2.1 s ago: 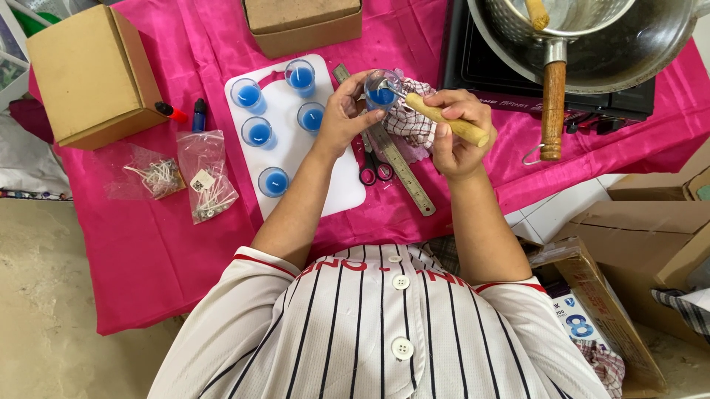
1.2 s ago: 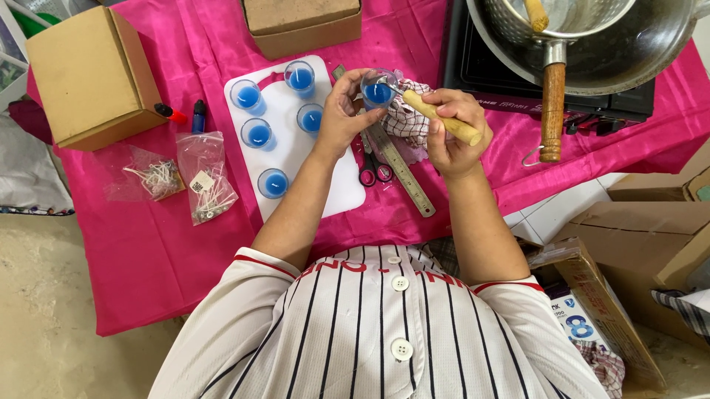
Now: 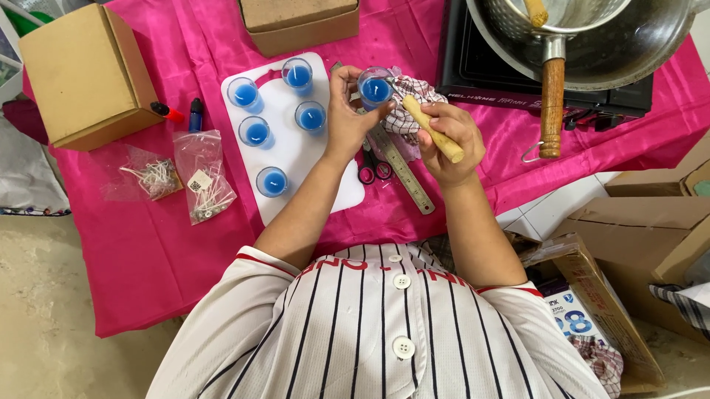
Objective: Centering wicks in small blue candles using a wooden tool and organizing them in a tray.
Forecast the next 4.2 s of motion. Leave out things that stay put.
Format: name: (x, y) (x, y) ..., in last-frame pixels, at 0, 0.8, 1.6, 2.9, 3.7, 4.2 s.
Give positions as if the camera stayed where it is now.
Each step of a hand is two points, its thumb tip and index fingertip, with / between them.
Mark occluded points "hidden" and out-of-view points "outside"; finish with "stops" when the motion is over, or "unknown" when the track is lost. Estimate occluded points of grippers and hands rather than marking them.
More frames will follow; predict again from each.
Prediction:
blue candle in small glass: (375, 88) (387, 94) (362, 112) (386, 95) stops
wooden-handled metal tool: (422, 116) (470, 100) (383, 89) (397, 129) stops
checkered cloth: (408, 109) (408, 109) (408, 109) (388, 75) (410, 77) (408, 96)
left hand: (395, 103)/(361, 76) (394, 116)/(380, 77) (376, 134)/(352, 97) (395, 115)/(375, 80) stops
right hand: (421, 135)/(435, 125) (491, 119)/(513, 111) (398, 127)/(387, 130) (403, 73)/(400, 58) (431, 65)/(424, 48) (389, 75)/(395, 68)

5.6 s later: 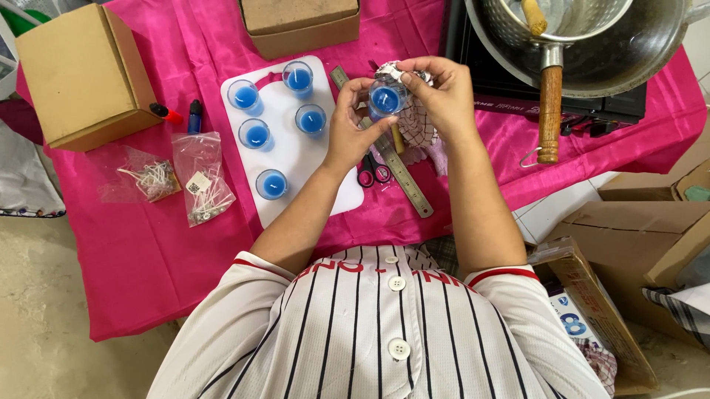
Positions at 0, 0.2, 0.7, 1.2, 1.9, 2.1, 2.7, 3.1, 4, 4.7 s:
blue candle in small glass: (386, 98) (382, 92) (375, 84) (377, 89) (389, 94) (388, 94) (396, 101) (399, 106) (395, 111) (393, 114)
checkered cloth: (412, 105) (407, 107) (413, 91) (413, 88) (417, 86) (418, 87) (413, 97) (400, 84) (418, 114) (418, 121)
left hand: (397, 120)/(374, 86) (394, 113)/(367, 83) (390, 105)/(360, 79) (397, 109)/(356, 83) (400, 118)/(377, 80) (396, 117)/(369, 87) (405, 123)/(381, 88) (409, 128)/(385, 93) (404, 132)/(382, 97) (403, 135)/(381, 101)
right hand: (399, 75)/(399, 65) (398, 86)/(398, 74) (399, 102)/(395, 97) (382, 115)/(400, 82) (396, 110)/(413, 79) (394, 110)/(415, 84) (418, 93)/(406, 75) (424, 74)/(392, 84) (397, 93)/(389, 77) (406, 97)/(386, 87)

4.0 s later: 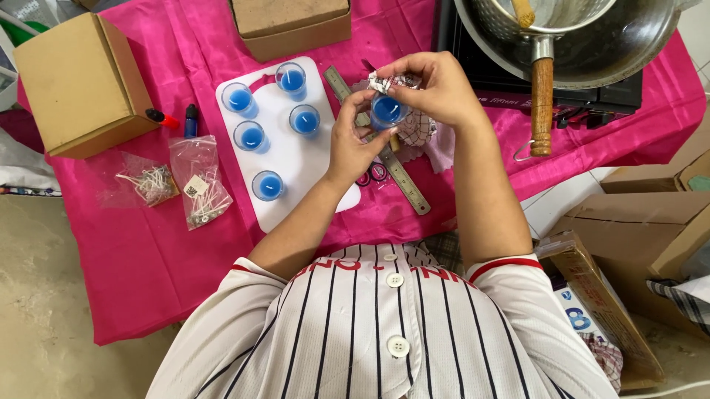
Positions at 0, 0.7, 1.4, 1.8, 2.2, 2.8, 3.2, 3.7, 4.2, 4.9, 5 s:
blue candle in small glass: (387, 109) (385, 111) (379, 105) (373, 91) (376, 87) (381, 85) (379, 87) (371, 89) (354, 107) (327, 149) (324, 152)
checkered cloth: (409, 111) (409, 118) (406, 112) (404, 94) (407, 88) (410, 83) (411, 84) (407, 89) (393, 97) stops
left hand: (396, 129)/(373, 95) (395, 132)/(373, 99) (389, 126)/(363, 94) (386, 112)/(354, 86) (386, 110)/(360, 88) (392, 107)/(362, 70) (391, 111)/(362, 82) (385, 109)/(351, 88) (369, 125)/(331, 106) (342, 168)/(307, 150) (340, 176)/(305, 154)
right hand: (388, 90)/(379, 75) (397, 94)/(376, 85) (397, 89)/(389, 77) (398, 102)/(397, 86) (374, 109)/(401, 74) (391, 100)/(409, 73) (393, 101)/(407, 78) (388, 107)/(399, 93) (377, 115)/(377, 75) (324, 170)/(326, 133) (324, 172)/(323, 137)

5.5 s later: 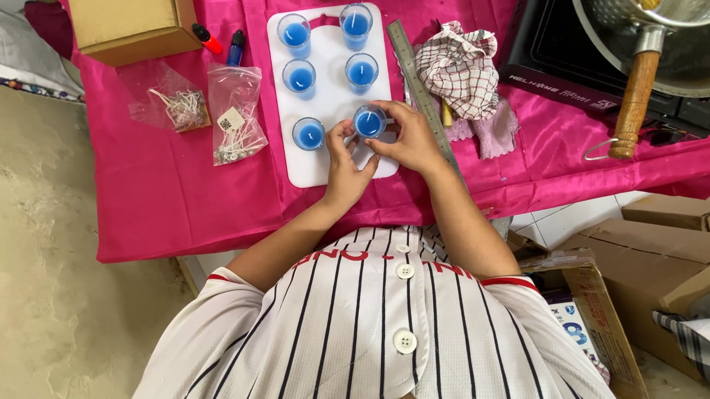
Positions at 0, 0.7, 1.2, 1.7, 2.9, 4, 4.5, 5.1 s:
blue candle in small glass: (309, 134) (309, 134) (309, 134) (309, 134) (309, 134) (314, 130) (375, 93) (406, 59)
left hand: (380, 157)/(349, 119) (381, 161)/(347, 120) (381, 159)/(348, 120) (381, 160)/(348, 119) (313, 164)/(277, 110) (324, 153)/(303, 114) (383, 120)/(362, 78) (414, 88)/(394, 45)
right hand: (367, 143)/(369, 104) (368, 145)/(371, 102) (367, 143)/(369, 101) (366, 143)/(367, 100) (318, 152)/(312, 103) (311, 153)/(311, 102) (385, 117)/(415, 48) (457, 110)/(453, 103)

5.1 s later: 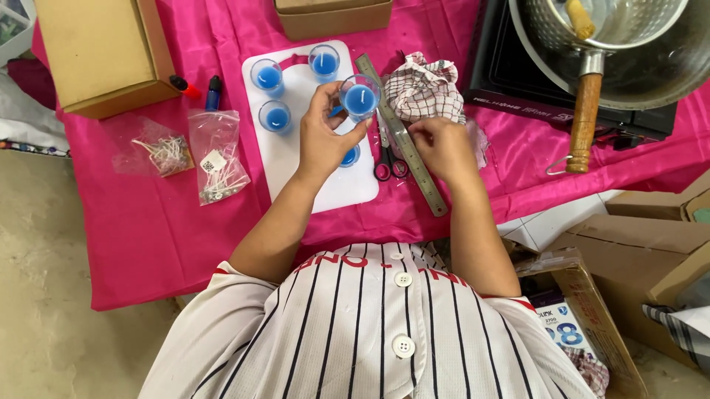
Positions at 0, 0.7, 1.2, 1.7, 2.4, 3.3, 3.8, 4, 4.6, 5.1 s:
blue candle in small glass: (359, 98) (354, 99) (365, 87) (376, 85) (380, 88) (385, 84) stops
wooden-handled metal tool: hidden (421, 118) (425, 95) (435, 71) (461, 90) (434, 113) (437, 114) stops
left hand: (371, 123)/(347, 87) (366, 122)/(340, 85) (374, 114)/(350, 75) (383, 112)/(362, 72) (387, 113)/(366, 73) (395, 107)/(374, 69) stops
right hand: (419, 135)/(414, 129) (417, 124)/(428, 107) (463, 98)/(456, 92) (447, 99)/(464, 91) (494, 114)/(495, 97) (437, 131)/(444, 122) stops

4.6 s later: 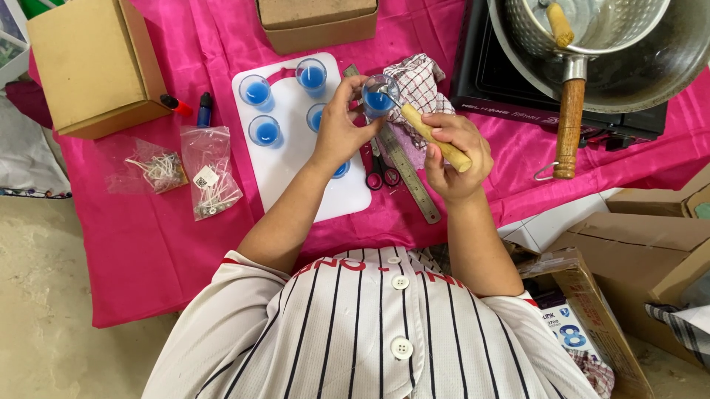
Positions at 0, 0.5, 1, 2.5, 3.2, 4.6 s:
blue candle in small glass: (379, 96) (380, 98) (378, 93) (367, 104) (349, 108) (402, 95)
wooden-handled metal tool: (424, 127) (427, 128) (427, 125) (405, 88) (379, 114) (378, 163)
left hand: (388, 118)/(370, 80) (388, 120)/(369, 82) (389, 115)/(365, 81) (391, 119)/(355, 92) (372, 119)/(338, 93) (420, 117)/(397, 75)
right hand: (428, 143)/(433, 134) (431, 142)/(436, 133) (429, 143)/(437, 131) (385, 114)/(390, 91) (389, 157)/(370, 145) (427, 76)/(415, 68)

